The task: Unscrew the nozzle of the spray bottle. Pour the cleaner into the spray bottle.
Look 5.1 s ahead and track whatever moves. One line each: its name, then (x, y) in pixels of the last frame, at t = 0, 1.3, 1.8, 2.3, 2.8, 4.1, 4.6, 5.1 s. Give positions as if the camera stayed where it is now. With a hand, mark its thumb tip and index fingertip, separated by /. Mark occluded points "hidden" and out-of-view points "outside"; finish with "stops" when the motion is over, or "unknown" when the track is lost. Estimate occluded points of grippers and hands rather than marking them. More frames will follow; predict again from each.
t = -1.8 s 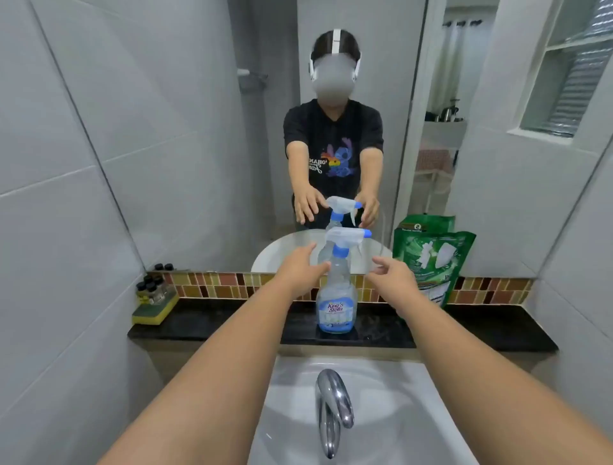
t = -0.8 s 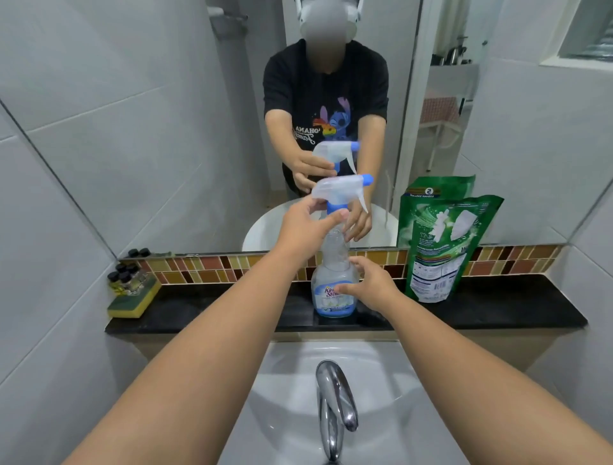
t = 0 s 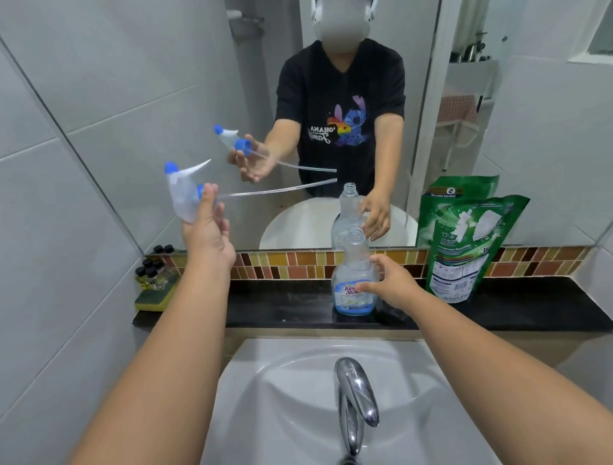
white and blue spray nozzle: (187, 193) (282, 291) stops
green cleaner refill pouch: (466, 248) (466, 248) (466, 248) (466, 248) (469, 251) (442, 202) (436, 206) (430, 198)
left hand: (213, 183)/(210, 187) (294, 295)/(280, 292) (289, 294)/(274, 279) (362, 262)/(345, 233) (365, 262)/(353, 243) (361, 255)/(352, 240) (357, 255)/(341, 234) (356, 256)/(343, 234)
right hand: (353, 286)/(363, 262) (354, 286)/(365, 260) (378, 288)/(391, 257) (484, 262)/(504, 252) (483, 262)/(485, 261) (479, 178)/(472, 179) (469, 173)/(466, 170) (459, 160)/(454, 157)

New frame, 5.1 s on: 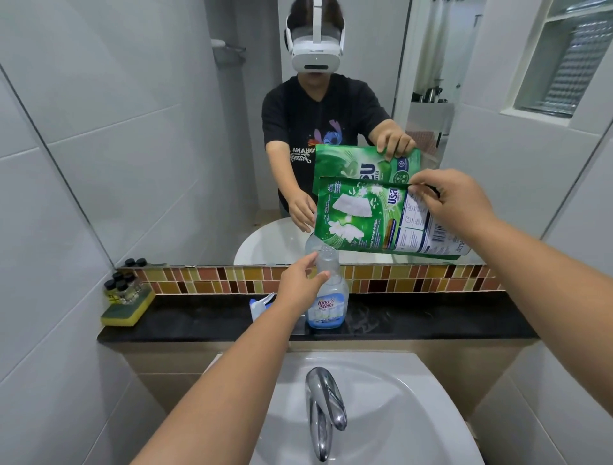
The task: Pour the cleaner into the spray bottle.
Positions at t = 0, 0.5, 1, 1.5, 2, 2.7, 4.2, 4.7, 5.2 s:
green cleaner refill pouch: (388, 218) (387, 214) (386, 208) (387, 205) (384, 202) (382, 201) (387, 214) (386, 222) (386, 231)
right hand: (412, 188)/(409, 185) (411, 183)/(407, 181) (406, 174)/(403, 173) (410, 170)/(405, 170) (406, 167)/(402, 167) (405, 165)/(401, 164) (412, 186)/(409, 184) (419, 202)/(414, 202) (422, 218)/(419, 219)

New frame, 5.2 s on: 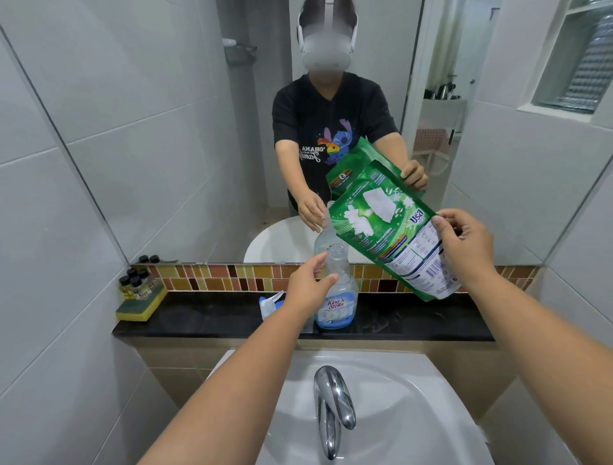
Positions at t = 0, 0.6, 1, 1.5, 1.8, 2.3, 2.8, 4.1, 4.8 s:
green cleaner refill pouch: (397, 230) (395, 236) (397, 229) (410, 217) (401, 213) (398, 211) (398, 209) (396, 199) (395, 199)
right hand: (434, 217)/(431, 219) (435, 227)/(430, 230) (440, 218)/(436, 222) (441, 190)/(437, 189) (427, 182)/(425, 182) (421, 178)/(418, 177) (421, 175)/(418, 173) (420, 163)/(417, 161) (418, 161)/(416, 161)

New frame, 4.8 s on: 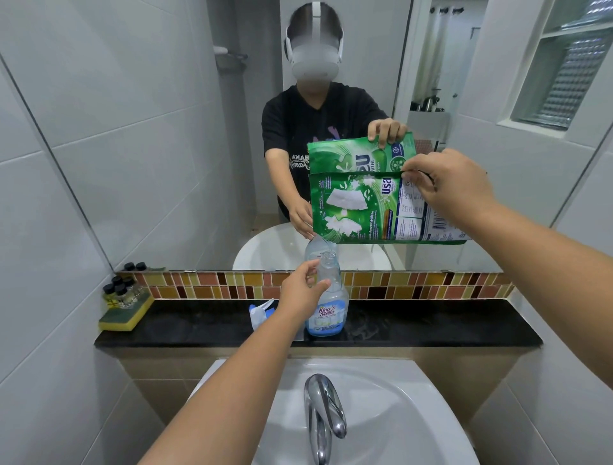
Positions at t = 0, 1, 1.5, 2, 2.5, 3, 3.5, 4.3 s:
green cleaner refill pouch: (385, 208) (386, 222) (387, 239) (389, 240) (393, 232) (394, 225) (393, 237) (388, 226)
right hand: (407, 172)/(405, 172) (410, 191)/(407, 189) (420, 218)/(415, 219) (426, 234)/(422, 236) (433, 221)/(430, 224) (434, 215)/(431, 221) (427, 219)/(424, 222) (413, 196)/(411, 197)

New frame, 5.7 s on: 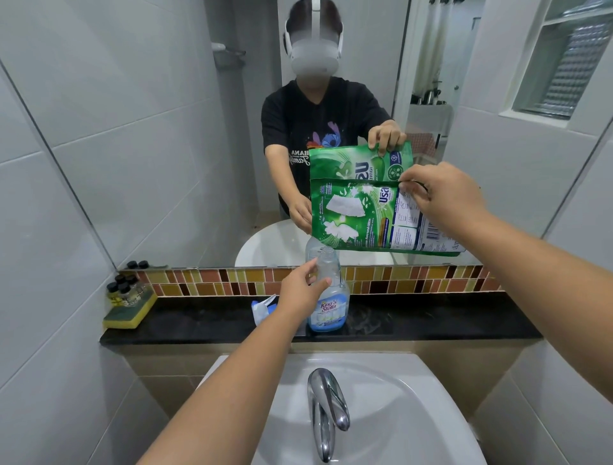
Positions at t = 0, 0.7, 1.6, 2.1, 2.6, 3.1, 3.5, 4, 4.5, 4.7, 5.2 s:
green cleaner refill pouch: (384, 217) (383, 214) (381, 212) (383, 212) (384, 216) (386, 226) (387, 236) (382, 243) (384, 243) (383, 241) (380, 239)
right hand: (405, 183)/(403, 182) (405, 180)/(402, 180) (403, 179)/(401, 177) (404, 178)/(401, 177) (405, 184)/(402, 183) (414, 200)/(412, 199) (425, 217)/(421, 218) (420, 230)/(417, 231) (424, 239)/(421, 242) (425, 239)/(421, 241) (421, 242)/(418, 243)

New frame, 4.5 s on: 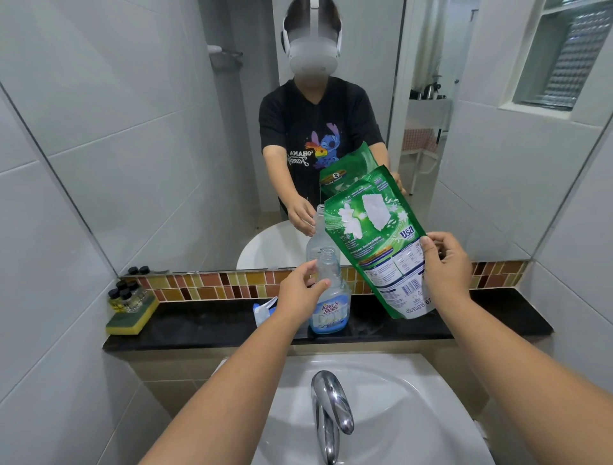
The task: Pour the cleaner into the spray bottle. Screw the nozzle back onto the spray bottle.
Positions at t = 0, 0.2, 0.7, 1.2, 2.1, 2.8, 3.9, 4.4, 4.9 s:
white and blue spray nozzle: (263, 313) (263, 313) (263, 313) (263, 313) (263, 313) (263, 313) (264, 315) (258, 320) (244, 304)
green cleaner refill pouch: (383, 243) (382, 241) (379, 239) (402, 239) (415, 265) (420, 269) stops
left hand: (328, 279)/(319, 260) (328, 278)/(319, 260) (327, 275)/(317, 257) (326, 278)/(317, 259) (329, 286)/(317, 267) (324, 289)/(313, 268) (275, 329)/(266, 301) (265, 331)/(263, 311) (256, 314)/(251, 297)
right hand: (424, 238)/(422, 240) (425, 237)/(421, 240) (421, 240)/(418, 242) (429, 252)/(428, 252) (439, 278)/(439, 276) (444, 285)/(453, 280) (330, 311)/(347, 278) (327, 308)/(337, 284) (327, 310)/(337, 287)

